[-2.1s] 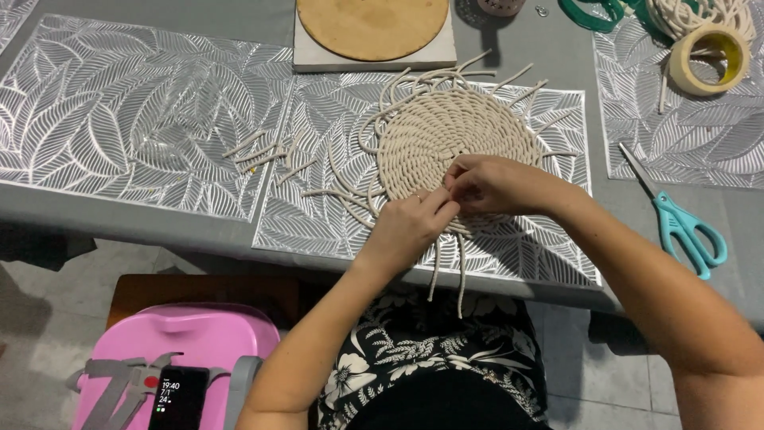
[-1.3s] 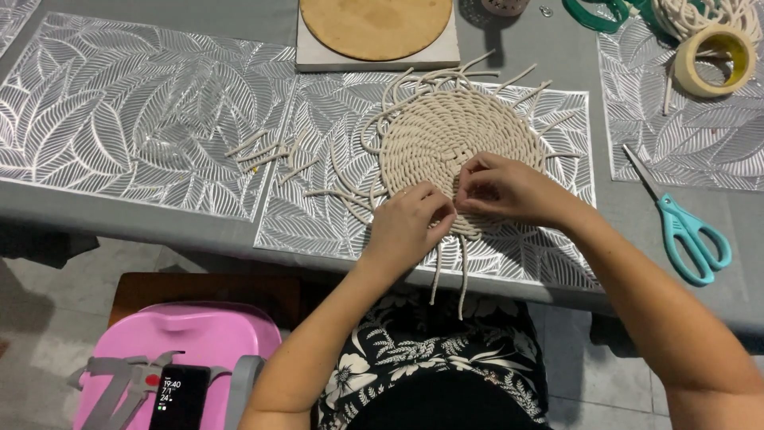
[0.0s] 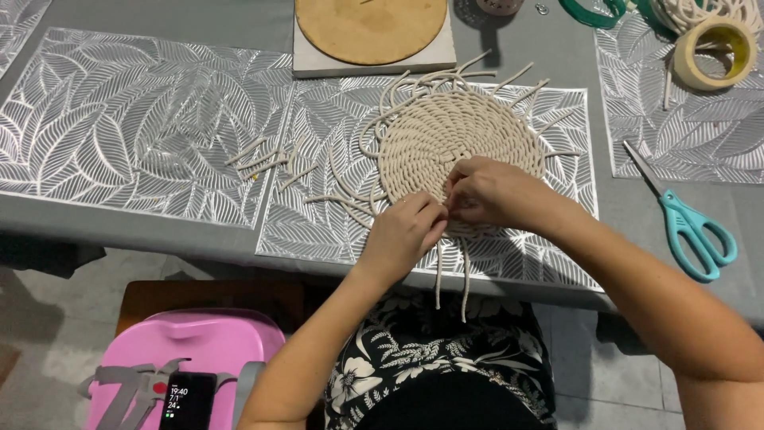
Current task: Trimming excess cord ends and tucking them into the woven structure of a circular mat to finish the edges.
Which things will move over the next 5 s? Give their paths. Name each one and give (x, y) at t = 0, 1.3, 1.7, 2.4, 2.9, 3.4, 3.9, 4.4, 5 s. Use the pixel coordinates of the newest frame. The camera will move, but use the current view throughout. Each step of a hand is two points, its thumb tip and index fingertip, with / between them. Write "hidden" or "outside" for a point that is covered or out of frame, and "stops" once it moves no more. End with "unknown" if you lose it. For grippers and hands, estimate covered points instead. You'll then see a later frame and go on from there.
turquoise-handled scissors: (682, 216) (682, 216) (682, 216) (682, 216) (682, 216) (682, 216) (681, 214) (705, 241) (541, 313)
left hand: (446, 222)/(440, 217) (440, 227)/(432, 228) (460, 255)/(459, 213) (481, 238)/(480, 213) (501, 257)/(489, 188) (426, 203)/(415, 177) (468, 292)/(459, 266) (475, 291)/(467, 294) (478, 290)/(492, 305)
right hand: (458, 218)/(456, 213) (453, 218)/(457, 209) (487, 198)/(489, 187) (523, 204)/(530, 175) (561, 215)/(563, 191) (529, 174)/(546, 126) (696, 245)/(703, 219) (683, 271)/(690, 245) (534, 332)/(505, 315)

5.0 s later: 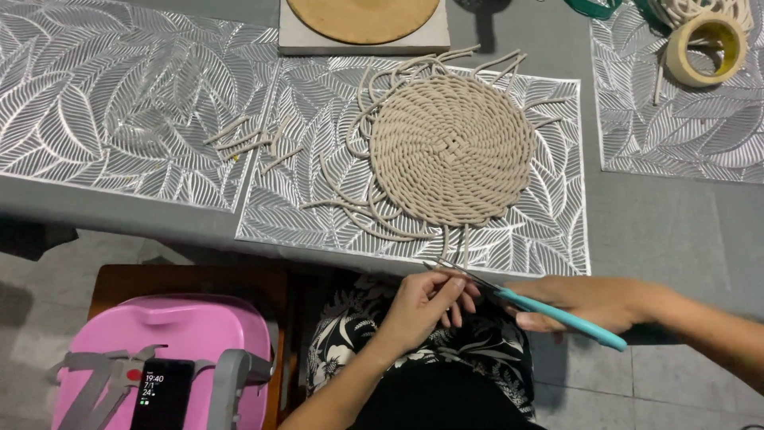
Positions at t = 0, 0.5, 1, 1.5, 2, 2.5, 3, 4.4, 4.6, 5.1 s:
turquoise-handled scissors: (525, 303) (505, 286) (664, 201) stops
short beige cord piece: (455, 290) (445, 303) (339, 216) (240, 135) stops
left hand: (464, 280)/(476, 295) (461, 279)/(472, 298) (253, 132)/(232, 107) (441, 222)/(437, 217) (444, 220)/(436, 213) (440, 225)/(435, 219) (442, 225)/(438, 218) (449, 221)/(448, 205) (456, 219)/(452, 205) (440, 215)/(441, 213)
right hand: (518, 321)/(489, 305) (496, 309)/(505, 311) (673, 231)/(671, 186) (480, 237)/(468, 237) (456, 223)/(458, 214) (454, 218)/(453, 211) (458, 225)/(459, 213) (460, 215)/(459, 207) (462, 213)/(459, 205) (457, 219)/(455, 206)

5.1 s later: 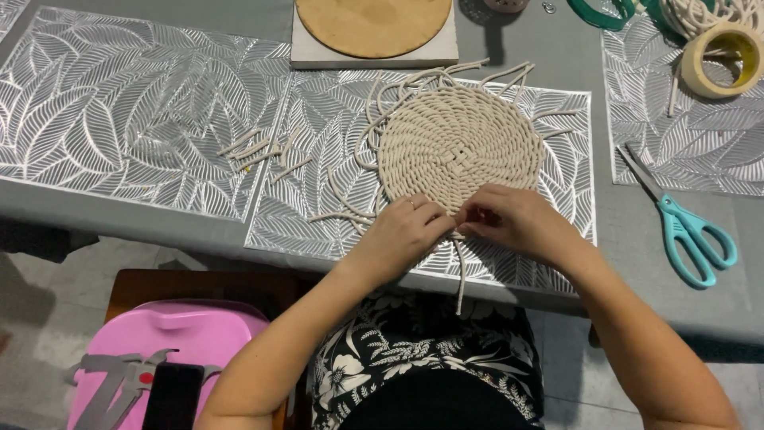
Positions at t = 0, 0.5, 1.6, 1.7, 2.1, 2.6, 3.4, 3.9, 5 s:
left hand: (447, 228)/(448, 226) (446, 235)/(440, 229) (453, 230)/(443, 227) (452, 229)/(442, 221) (446, 227)/(444, 222) (441, 231)/(442, 223) (440, 215)/(451, 216) (451, 220)/(444, 209) (439, 211)/(439, 208)

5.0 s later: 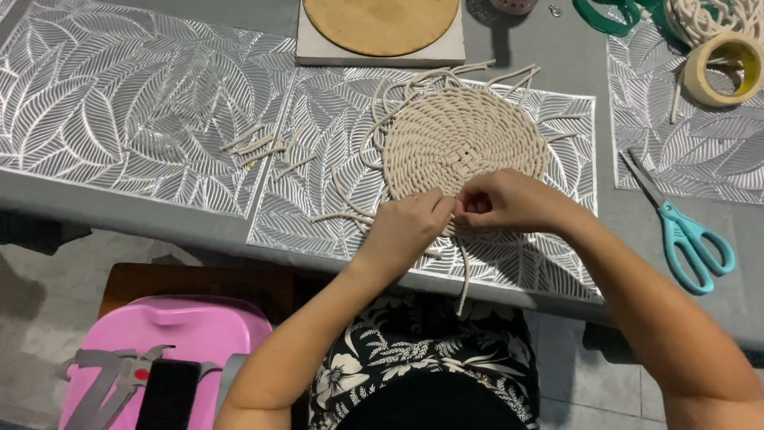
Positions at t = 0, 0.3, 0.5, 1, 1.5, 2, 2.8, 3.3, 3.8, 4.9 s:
left hand: (444, 212)/(444, 209) (445, 205)/(449, 207) (446, 207)/(455, 205) (457, 221)/(451, 206) (449, 222)/(445, 219) (446, 212)/(444, 206) (443, 215)/(441, 213) (443, 214)/(444, 214) (434, 217)/(443, 219) (398, 170)/(406, 157)
right hand: (463, 224)/(465, 219) (460, 217)/(461, 211) (466, 220)/(463, 214) (465, 226)/(467, 217) (456, 220)/(458, 212) (458, 222)/(462, 214) (459, 219)/(461, 210) (460, 211)/(461, 201) (453, 217)/(459, 209) (537, 197)/(570, 171)

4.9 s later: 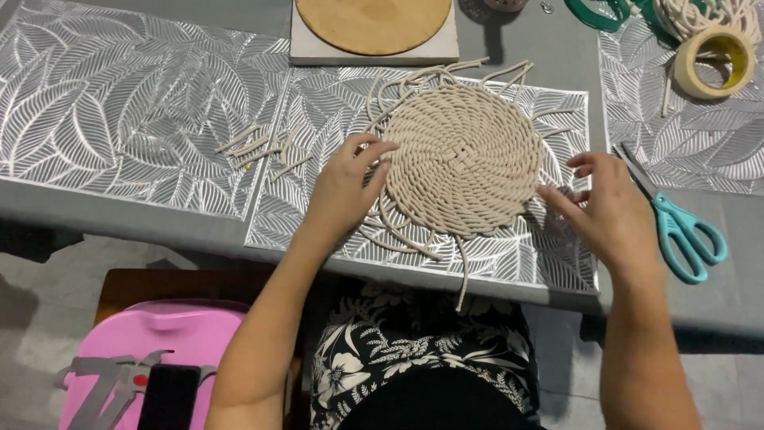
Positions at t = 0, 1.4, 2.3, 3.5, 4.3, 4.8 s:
turquoise-handled scissors: (673, 217) (673, 217) (599, 363) (675, 210) (679, 222) (679, 222)
short beige cord piece: hidden hidden (462, 296) hidden (244, 145) (244, 145)
left hand: (392, 168)/(399, 155) (455, 268)/(451, 267) (466, 293)/(470, 290) (256, 140)/(244, 130) (455, 233)/(447, 225) (453, 232)/(445, 224)
right hand: (530, 191)/(562, 164) (556, 240)/(548, 228) (580, 371)/(587, 379) (675, 230)/(678, 190) (493, 253)/(482, 251) (472, 237)/(471, 230)

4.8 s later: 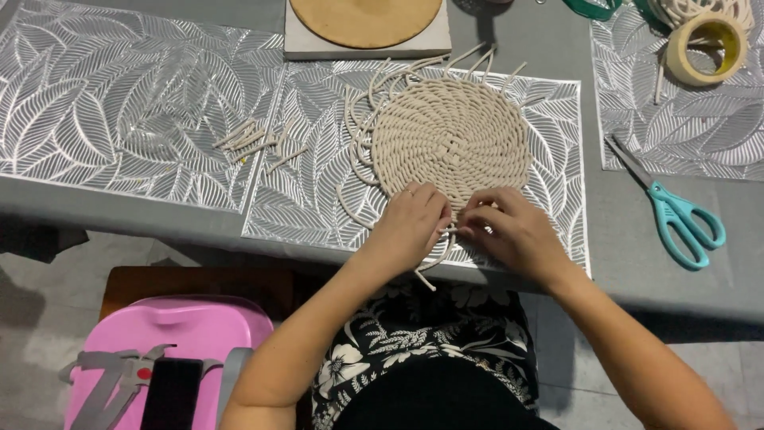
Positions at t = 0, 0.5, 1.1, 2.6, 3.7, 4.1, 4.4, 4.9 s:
right hand: (466, 227)/(466, 220) (451, 226)/(461, 218) (450, 223)/(450, 216) (452, 230)/(454, 216) (457, 225)/(465, 213) (459, 215)/(462, 208) (453, 221)/(457, 212) (455, 218)/(456, 213)

